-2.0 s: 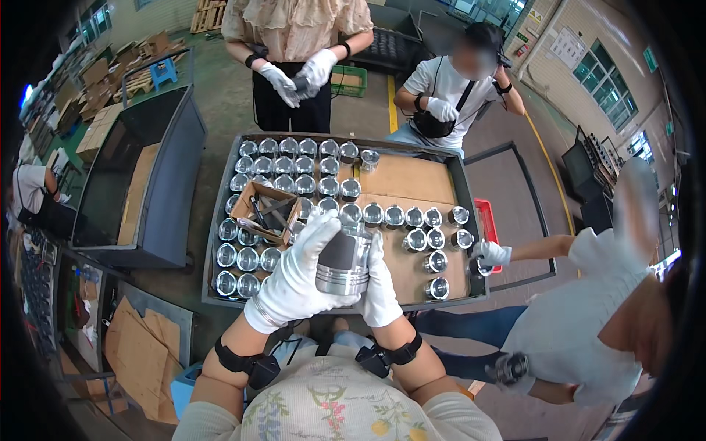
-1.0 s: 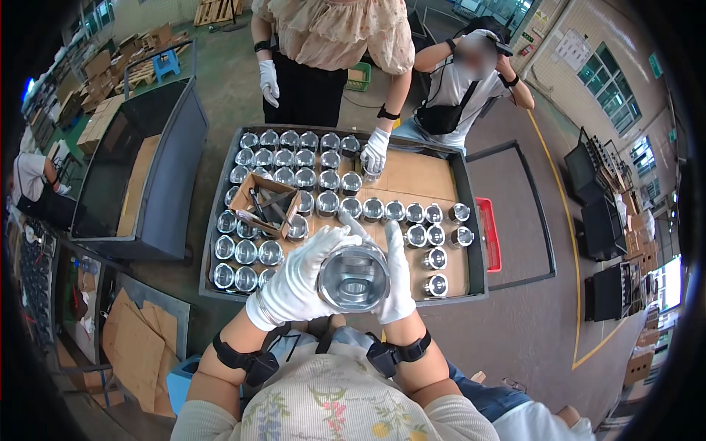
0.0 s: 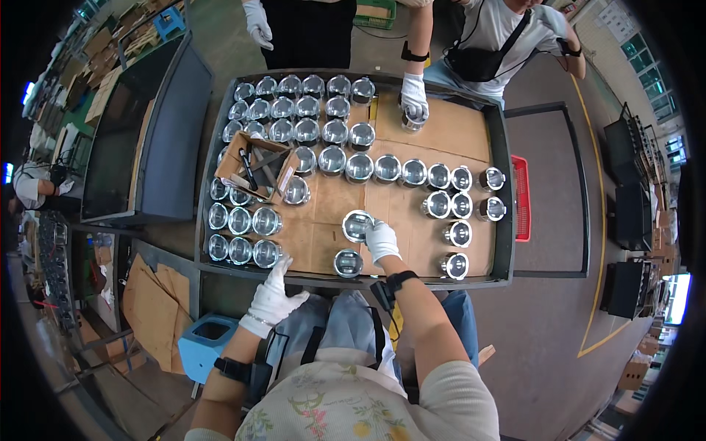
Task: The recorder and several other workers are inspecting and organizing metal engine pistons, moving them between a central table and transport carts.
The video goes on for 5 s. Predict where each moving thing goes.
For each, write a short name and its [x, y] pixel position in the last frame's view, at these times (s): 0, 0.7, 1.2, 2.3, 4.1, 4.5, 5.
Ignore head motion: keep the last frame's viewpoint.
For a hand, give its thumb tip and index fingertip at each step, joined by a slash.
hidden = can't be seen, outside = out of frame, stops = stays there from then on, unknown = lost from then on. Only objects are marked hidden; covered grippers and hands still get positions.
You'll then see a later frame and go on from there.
silver engine piston: [437, 204] [437, 204] [414, 222] [321, 301] [340, 324] [377, 281] [385, 238]
left hand: [307, 297]/[287, 256] [305, 302]/[290, 275] [318, 291]/[310, 269] [321, 321]/[307, 248] [341, 323]/[327, 248] [368, 305]/[366, 233] [329, 300]/[308, 256]
right hand: [368, 225]/[370, 226] [417, 199]/[426, 204] [435, 208]/[430, 212] [388, 236]/[345, 232] [412, 238]/[349, 223] [390, 272]/[388, 267] [391, 236]/[393, 237]

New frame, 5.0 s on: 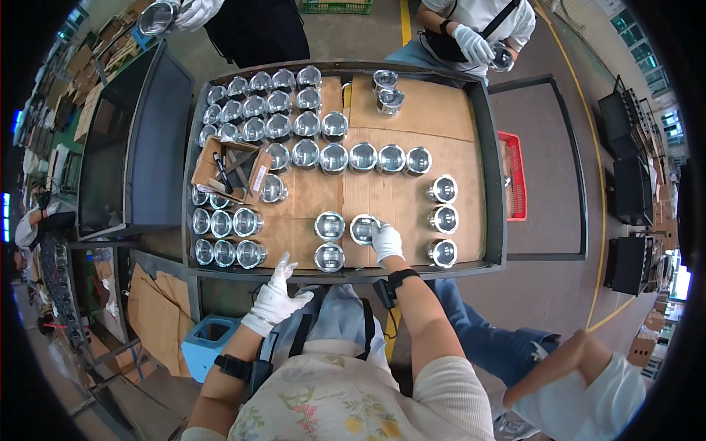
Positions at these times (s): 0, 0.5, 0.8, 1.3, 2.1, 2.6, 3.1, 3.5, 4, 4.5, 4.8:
silver engine piston: [442, 252] [442, 252] [442, 251] [410, 242] [303, 299] [278, 297] [291, 302] [281, 296] [283, 329] [328, 306] [354, 298]
left hand: [310, 297]/[285, 255] [304, 292]/[285, 257] [313, 294]/[299, 259] [312, 283]/[301, 253] [314, 306]/[311, 242] [290, 315]/[265, 253] [295, 316]/[271, 246] [298, 310]/[267, 297] [309, 335]/[242, 284] [339, 319]/[316, 259] [357, 317]/[337, 250]
right hand: [373, 226]/[376, 227] [422, 228]/[429, 235] [438, 239]/[439, 248] [435, 228]/[426, 229] [330, 248]/[325, 268] [334, 240]/[305, 219] [354, 238]/[289, 239] [347, 244]/[297, 234] [366, 232]/[289, 225] [359, 271]/[354, 260] [394, 256]/[380, 260]

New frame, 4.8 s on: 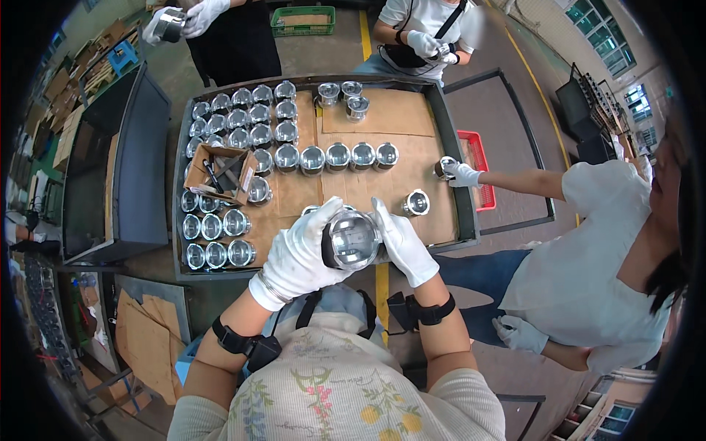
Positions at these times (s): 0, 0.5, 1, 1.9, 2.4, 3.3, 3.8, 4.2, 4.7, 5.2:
silver engine piston: [311, 212] [311, 212] [311, 212] [302, 220] [272, 227] [307, 255] [376, 377] outside outside [371, 417]
silver engine piston: [316, 247] [316, 247] [316, 247] [310, 253] [288, 265] [282, 281] [338, 374] outside [352, 432] [368, 404]
silver engine piston: [345, 217] [345, 217] [345, 217] [345, 217] [342, 220] [394, 332] outside outside outside outside
silver engine piston: [351, 239] [381, 231] [365, 244] [345, 255] [335, 253] [355, 321] [327, 431] outside [307, 439] [309, 433]
left hand: [354, 269]/[333, 199] [315, 252]/[279, 197] [302, 267]/[291, 248] [313, 238]/[306, 230] [278, 256]/[287, 249] [287, 268]/[297, 268] [351, 376]/[356, 382] outside [354, 440]/[350, 440] [368, 414]/[370, 411]
right hand: [378, 205]/[366, 221] [391, 229]/[392, 235] [374, 240]/[378, 242] [355, 252]/[359, 252] [335, 238]/[340, 234] [366, 324]/[372, 315] [330, 440]/[335, 439] outside outside [304, 436]/[306, 439]

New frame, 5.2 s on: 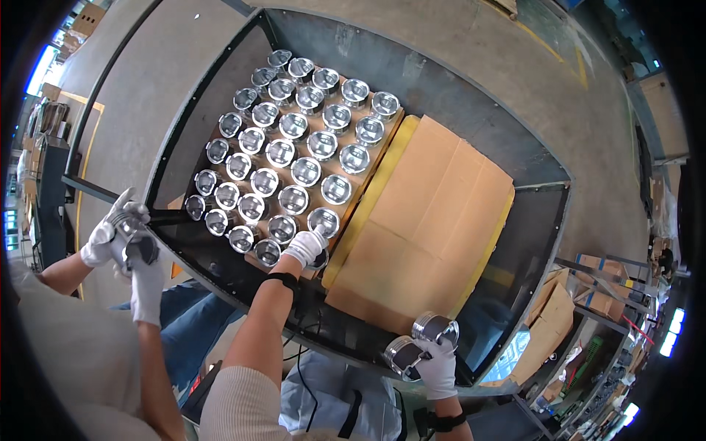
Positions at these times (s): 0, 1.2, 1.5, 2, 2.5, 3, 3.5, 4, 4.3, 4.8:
silver engine piston: [316, 257] [301, 252] [301, 252] [301, 252] [301, 252] [301, 252] hidden hidden hidden hidden
silver engine piston: [435, 331] [419, 137] [406, 126] [400, 122] [399, 121] [399, 121] [399, 121] hidden hidden hidden
silver engine piston: [405, 356] [397, 164] [388, 154] [381, 148] [386, 143] [386, 143] [386, 143] hidden hidden hidden
left hand: [323, 242]/[320, 239] [316, 326]/[317, 317] [295, 312]/[286, 312] [289, 305]/[286, 304] [309, 327]/[310, 322] [325, 327]/[318, 313] [327, 401]/[323, 395] outside outside outside
right hand: [415, 355]/[418, 341] [404, 146]/[405, 145] [396, 135]/[400, 138] [386, 127]/[393, 130] [384, 256]/[381, 255] [364, 386]/[358, 372] [378, 399]/[371, 394] outside outside outside

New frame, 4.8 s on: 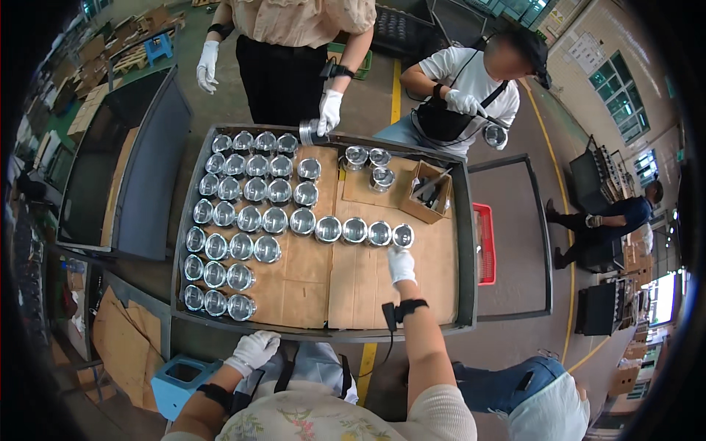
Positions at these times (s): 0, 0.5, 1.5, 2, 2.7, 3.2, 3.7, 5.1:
silver engine piston: [403, 236] [401, 241] [289, 319] [208, 352] [233, 335] [218, 343] [227, 382] [351, 309]
left hand: [278, 342]/[277, 338] [280, 351]/[279, 347] [290, 344]/[294, 285] [243, 357]/[227, 292] [248, 332]/[232, 271] [257, 337]/[233, 323] [278, 364]/[210, 309] [291, 344]/[269, 309]
right hand: [390, 247]/[391, 251] [397, 230]/[399, 239] [335, 274]/[320, 265] [272, 293]/[250, 295] [303, 281]/[259, 276] [301, 286]/[251, 277] [327, 289]/[267, 270] [359, 308]/[361, 309]

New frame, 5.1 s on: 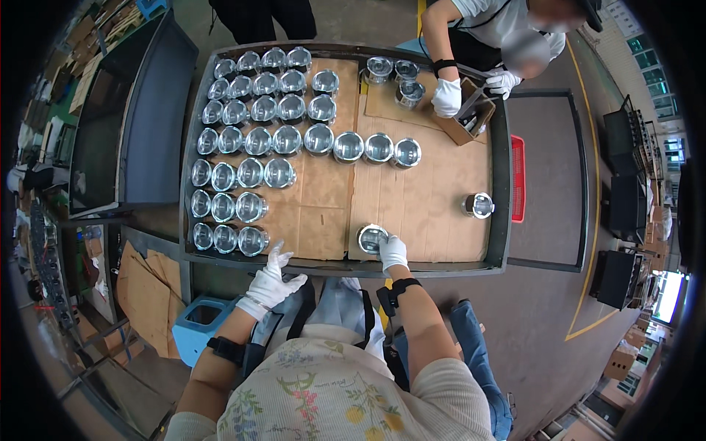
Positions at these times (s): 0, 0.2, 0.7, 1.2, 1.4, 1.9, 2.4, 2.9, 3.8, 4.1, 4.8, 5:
silver engine piston: [378, 148] [378, 148] [378, 148] [382, 150] [385, 161] [375, 217] [261, 287] [190, 292] [195, 303] [191, 313] [310, 280] [346, 264]
left hand: [304, 281]/[281, 242] [305, 278]/[285, 244] [296, 284]/[280, 259] [296, 278]/[285, 260] [297, 274]/[285, 256] [320, 253]/[316, 227] [300, 295]/[306, 218] [249, 297]/[204, 230] [252, 289]/[206, 272] [268, 312]/[185, 256] [322, 291]/[310, 222] [343, 289]/[330, 214]
right hand: [382, 238]/[383, 238] [382, 229]/[389, 230] [401, 144]/[410, 150] [368, 140]/[372, 150] [390, 148]/[391, 162] [406, 185]/[389, 188] [323, 208]/[304, 212] [298, 200]/[277, 181] [305, 211]/[254, 203] [325, 207]/[258, 190] [362, 245]/[348, 242] [369, 248]/[365, 250]

